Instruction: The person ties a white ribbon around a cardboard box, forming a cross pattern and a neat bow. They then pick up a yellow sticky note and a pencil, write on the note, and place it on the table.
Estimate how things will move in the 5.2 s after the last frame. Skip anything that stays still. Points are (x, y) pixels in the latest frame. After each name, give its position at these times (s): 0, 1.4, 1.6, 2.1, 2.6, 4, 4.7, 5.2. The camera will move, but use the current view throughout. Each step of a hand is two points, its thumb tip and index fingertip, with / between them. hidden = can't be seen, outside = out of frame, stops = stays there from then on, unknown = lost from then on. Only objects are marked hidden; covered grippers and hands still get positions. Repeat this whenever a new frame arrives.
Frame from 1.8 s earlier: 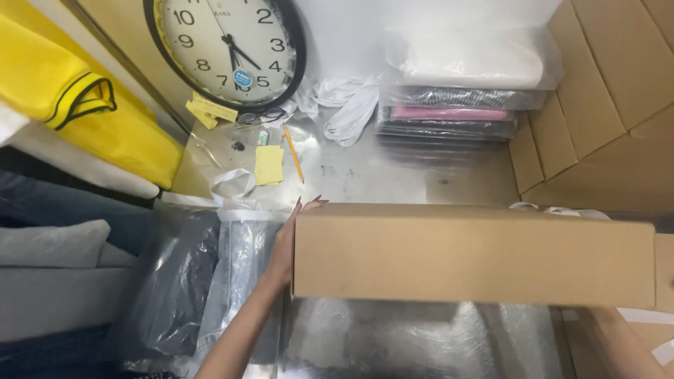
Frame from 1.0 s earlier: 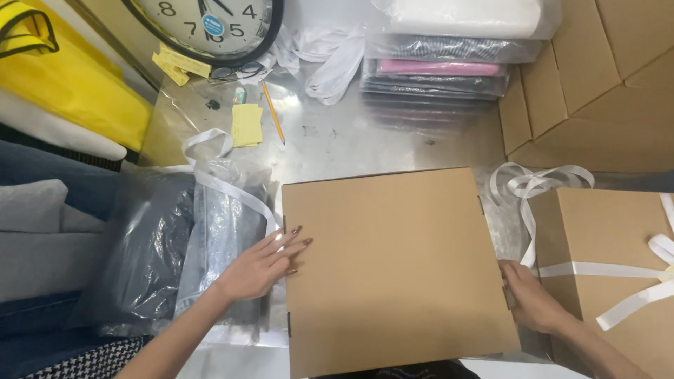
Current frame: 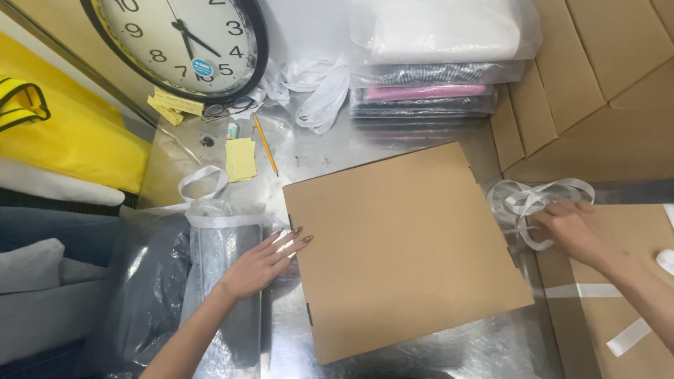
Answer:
plain brown cardboard box: (400, 247) (398, 233) (398, 233) (401, 239) (398, 233) (407, 231) (384, 241) (392, 246)
long white ribbon: (527, 205) (507, 215) (505, 215) (510, 219) (518, 204) (540, 189) (519, 192) (501, 203)
left hand: (288, 264)/(305, 244) (290, 251)/(293, 272) (291, 250)/(292, 269) (290, 247)/(296, 257) (288, 235)/(288, 245) (288, 209)/(308, 199) (271, 225)/(273, 216) (278, 242)/(283, 245)
right hand: (559, 233)/(538, 222) (486, 217)/(496, 218) (489, 216)/(490, 212) (496, 212)/(495, 212) (502, 211)/(501, 215) (495, 197)/(467, 205) (483, 213)/(471, 202) (494, 209)/(489, 205)

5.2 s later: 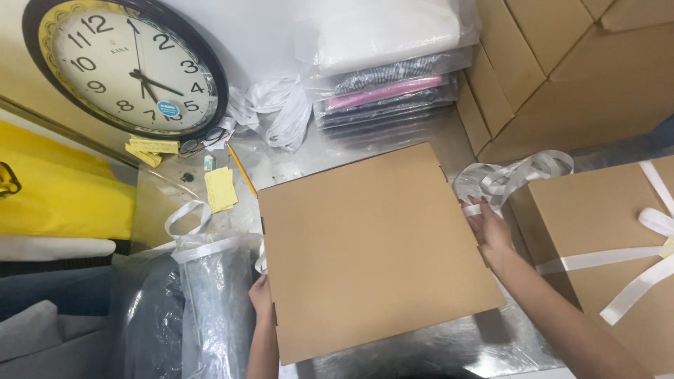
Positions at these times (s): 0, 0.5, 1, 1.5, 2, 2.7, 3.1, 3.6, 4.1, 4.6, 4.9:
long white ribbon: (479, 200) (480, 203) (473, 206) (322, 246) (312, 239) (358, 217) (364, 211) (362, 231) (341, 233) (340, 240) (363, 230)
left hand: (272, 270)/(278, 271) (258, 271)/(270, 272) (237, 265)/(254, 260) (333, 249)/(337, 256) (324, 253)/(329, 253) (341, 248)/(341, 239) (336, 238)/(335, 234) (347, 242)/(360, 233) (372, 234)/(365, 229) (358, 230)/(361, 232) (364, 235)/(368, 236)
right hand: (479, 203)/(474, 199) (489, 197)/(482, 199) (496, 175)/(493, 195) (369, 243)/(362, 245) (328, 219)/(326, 225) (389, 166)/(383, 175) (425, 148)/(418, 154) (309, 183)/(308, 183) (149, 269)/(150, 266) (305, 190)/(302, 183) (424, 186)/(438, 174)

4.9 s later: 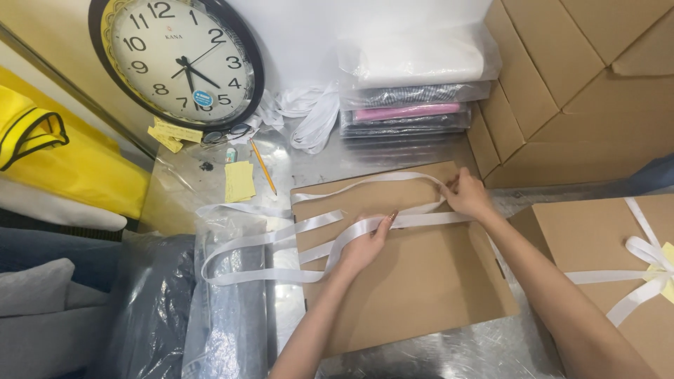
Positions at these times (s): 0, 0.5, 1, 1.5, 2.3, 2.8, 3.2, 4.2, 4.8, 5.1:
long white ribbon: (384, 221) (397, 219) (384, 226) (407, 222) (396, 230) (384, 229) (384, 230) (395, 234) (393, 230) (392, 224)
left hand: (392, 220)/(392, 223) (392, 213)/(398, 233) (395, 223)/(392, 229) (380, 218)/(377, 229) (388, 229)/(393, 238) (375, 230)/(376, 241) (371, 232)/(370, 244) (356, 206)/(352, 212) (366, 185)/(375, 188) (354, 195)/(353, 204)
right hand: (441, 188)/(454, 180) (590, 166)/(574, 180) (391, 198)/(386, 185) (296, 228)/(296, 223) (394, 216)/(399, 227) (427, 205)/(433, 211) (424, 203)/(432, 211) (458, 278)/(462, 288) (446, 291)/(444, 314) (461, 254)/(460, 273)

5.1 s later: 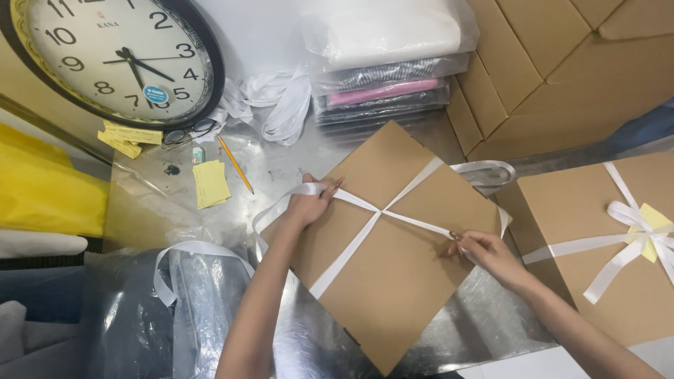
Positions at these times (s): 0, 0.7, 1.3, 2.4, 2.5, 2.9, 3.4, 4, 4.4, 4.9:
plain brown cardboard box: (381, 234) (395, 242) (396, 237) (390, 235) (391, 237) (391, 234) (390, 230) (403, 226) (400, 225) (383, 162)
long white ribbon: (380, 212) (376, 219) (374, 217) (368, 217) (371, 219) (377, 221) (378, 221) (386, 208) (382, 209) (369, 183)
left hand: (338, 184)/(337, 194) (323, 226)/(328, 238) (315, 203)/(315, 205) (298, 207)/(296, 203) (299, 209)/(296, 205) (312, 210)/(312, 201) (308, 210)/(313, 208) (306, 208)/(306, 205) (309, 207)/(310, 206) (272, 169)/(279, 180)
right hand: (454, 236)/(454, 255) (444, 189)/(443, 199) (464, 229)/(471, 236) (472, 221)/(468, 230) (474, 222)/(469, 232) (477, 225)/(471, 235) (474, 225)/(470, 232) (473, 212)/(472, 216) (467, 210)/(465, 213) (477, 145)/(473, 148)

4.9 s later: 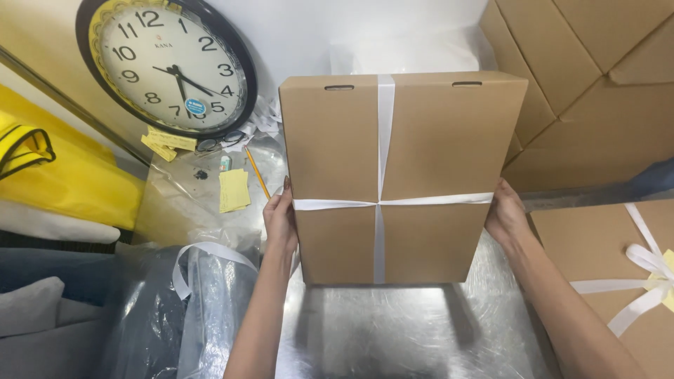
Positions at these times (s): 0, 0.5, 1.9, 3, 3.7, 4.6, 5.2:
plain brown cardboard box: (392, 184) (385, 127) (392, 284) stops
long white ribbon: (379, 203) (370, 180) (389, 257) (385, 261) (371, 236) (381, 244) (388, 236)
left hand: (289, 182)/(294, 193) (279, 148)/(283, 149) (312, 267)/(314, 262) (324, 248)/(312, 241) (416, 253)/(404, 245) (407, 243)/(398, 257) (397, 235)/(394, 245)
right hand: (489, 176)/(485, 178) (468, 140)/(471, 129) (486, 252)/(483, 247) (533, 224)/(519, 220) (375, 224)/(361, 220) (380, 229)/(384, 234) (500, 165)/(498, 160)

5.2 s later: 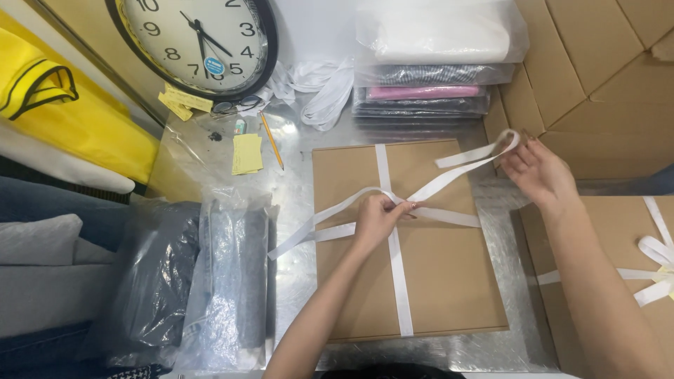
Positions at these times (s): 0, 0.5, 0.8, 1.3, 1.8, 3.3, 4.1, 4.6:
long white ribbon: (402, 204) (410, 203) (417, 205) (410, 209) (403, 210) (389, 222) stops
left hand: (413, 202)/(409, 211) (412, 193)/(405, 198) (414, 196)/(408, 205) (408, 201)/(404, 206) (408, 206)/(402, 206) (384, 206)/(373, 202) (369, 194)/(361, 193) (376, 172)/(369, 180)
right hand: (525, 140)/(523, 135) (468, 224)/(487, 206) (479, 226)/(482, 207) (483, 226)/(477, 211) (445, 186)/(427, 178) (438, 227)/(440, 238) (433, 246)/(436, 262) (429, 285)/(435, 306)

